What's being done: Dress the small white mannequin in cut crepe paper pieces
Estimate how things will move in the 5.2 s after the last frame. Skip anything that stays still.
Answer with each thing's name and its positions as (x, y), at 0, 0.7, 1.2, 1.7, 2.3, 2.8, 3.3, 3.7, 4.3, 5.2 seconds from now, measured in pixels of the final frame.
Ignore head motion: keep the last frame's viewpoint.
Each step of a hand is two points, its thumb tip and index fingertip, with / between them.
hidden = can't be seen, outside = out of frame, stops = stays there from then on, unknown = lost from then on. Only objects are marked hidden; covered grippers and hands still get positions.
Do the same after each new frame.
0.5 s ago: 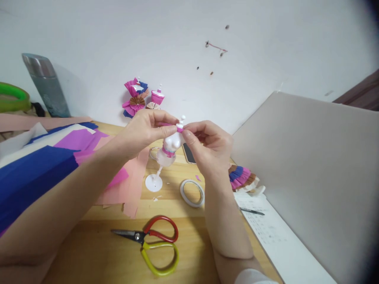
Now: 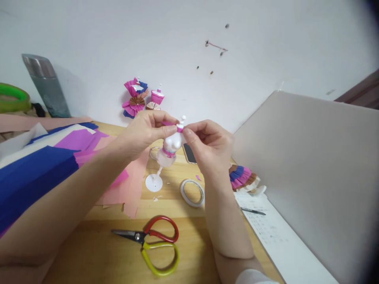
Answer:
small white mannequin on a stand: (168, 153) (168, 155) (169, 156) (172, 168) (169, 170) (164, 167) (165, 166) (164, 166) (165, 163) (167, 157)
narrow pink crepe paper strip: (179, 129) (180, 131) (180, 133) (184, 148) (176, 150) (166, 144) (168, 141) (167, 140) (169, 139) (178, 126)
left hand: (181, 129)/(180, 126) (183, 129)/(181, 128) (183, 130)/(183, 123) (187, 144)/(183, 138) (181, 148)/(172, 141) (166, 142)/(168, 139) (174, 139)/(175, 143) (175, 140)/(176, 140) (176, 136)/(179, 136) (179, 136)/(175, 140)
right hand: (184, 129)/(185, 134) (183, 129)/(188, 134) (184, 130)/(191, 134) (182, 147)/(187, 135) (179, 154)/(172, 120) (174, 139)/(163, 125) (173, 134)/(170, 134) (175, 133)/(174, 139) (176, 132)/(175, 138) (187, 124)/(184, 125)

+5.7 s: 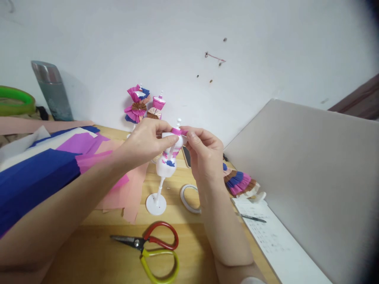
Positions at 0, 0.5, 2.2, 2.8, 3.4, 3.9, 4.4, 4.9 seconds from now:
narrow pink crepe paper strip: (177, 131) (180, 132) (173, 131) (170, 126) (172, 127) (180, 133) stops
left hand: (178, 140)/(174, 145) (178, 135)/(173, 148) (168, 144)/(166, 151) (164, 141)/(166, 144) (169, 141)/(168, 146) (173, 146)/(175, 151) (170, 148)/(170, 152) (174, 147)/(173, 152)
right hand: (186, 131)/(183, 132) (186, 132)/(183, 133) (184, 143)/(171, 137) (180, 141)/(176, 125) (175, 139)/(173, 126) (186, 130)/(185, 133) (189, 134)/(188, 135) (185, 137)/(185, 139)

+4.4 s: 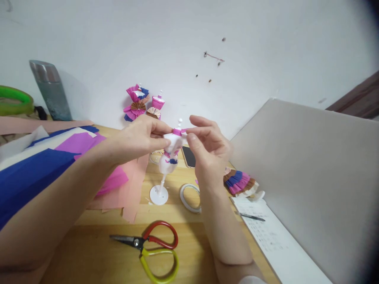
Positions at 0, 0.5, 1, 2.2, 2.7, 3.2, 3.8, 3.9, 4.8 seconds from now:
small white mannequin on a stand: (169, 159) (170, 159) (170, 159) (171, 164) (173, 170) (174, 171) (173, 167) (173, 167) (168, 161)
narrow pink crepe paper strip: (178, 132) (179, 134) (180, 133) (179, 136) (183, 138) (183, 141) (180, 140) (178, 140) (177, 134)
left hand: (169, 147)/(169, 151) (173, 146)/(172, 151) (171, 144)/(172, 147) (173, 148)/(176, 155) (174, 152)/(184, 157) (173, 154)/(185, 158) (174, 154)/(179, 157) (173, 153)/(179, 156) (174, 147)/(182, 151)

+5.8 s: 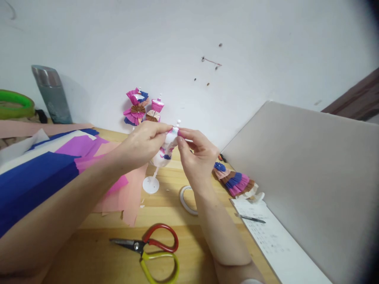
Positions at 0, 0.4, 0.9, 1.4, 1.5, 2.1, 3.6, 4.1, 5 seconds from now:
narrow pink crepe paper strip: (177, 132) (175, 133) (171, 136) (173, 137) (172, 137) (175, 136) (168, 134) stops
left hand: (167, 138)/(172, 149) (164, 135)/(170, 144) (167, 137)/(173, 143) (171, 136)/(171, 144) (171, 135)/(171, 143) (170, 138)/(171, 144) (165, 135)/(165, 144) (173, 125)/(167, 140) (168, 139)/(173, 125)
right hand: (179, 138)/(173, 135) (177, 139)/(171, 136) (177, 140)/(170, 137) (178, 139)/(169, 136) (178, 140)/(169, 137) (177, 140)/(172, 138) (176, 147)/(162, 140) (178, 144)/(168, 137) (180, 143)/(171, 136)

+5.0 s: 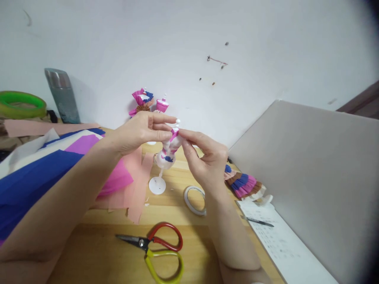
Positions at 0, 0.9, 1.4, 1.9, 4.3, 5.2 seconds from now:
small white mannequin on a stand: (166, 155) (151, 132) (141, 137) (101, 142) (152, 157) (166, 157)
narrow pink crepe paper strip: (174, 135) (162, 97) (167, 125) (149, 154) (176, 124) (184, 124)
scissors with red and yellow handles: (150, 246) (150, 246) (147, 250) (182, 194) (172, 208) (172, 208)
left hand: (173, 137)/(179, 124) (167, 111)/(167, 106) (160, 132)/(158, 136) (135, 151)/(135, 156) (168, 146)/(166, 134) (180, 146)/(177, 137)
right hand: (186, 142)/(176, 134) (161, 244)/(164, 239) (161, 259)/(150, 244) (184, 204)/(174, 183) unknown

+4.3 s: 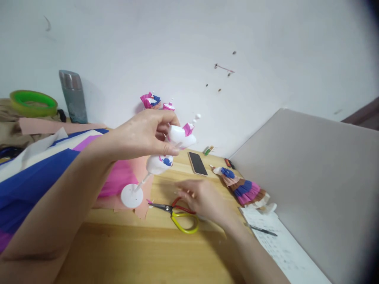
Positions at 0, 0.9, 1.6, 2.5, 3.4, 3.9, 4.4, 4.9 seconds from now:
small white mannequin on a stand: (162, 160) (175, 161) (180, 161) (189, 155) (182, 158) (180, 161) stops
narrow pink crepe paper strip: (188, 129) (195, 130) (199, 136) (203, 125) (192, 132) (189, 134) (189, 134) (186, 134)
left hand: (179, 151)/(176, 139) (190, 151)/(187, 142) (190, 153)/(195, 141) (192, 154)/(196, 118) (185, 139)/(191, 141) (188, 131)/(189, 137) (188, 136)/(187, 140) (185, 139)/(185, 139)

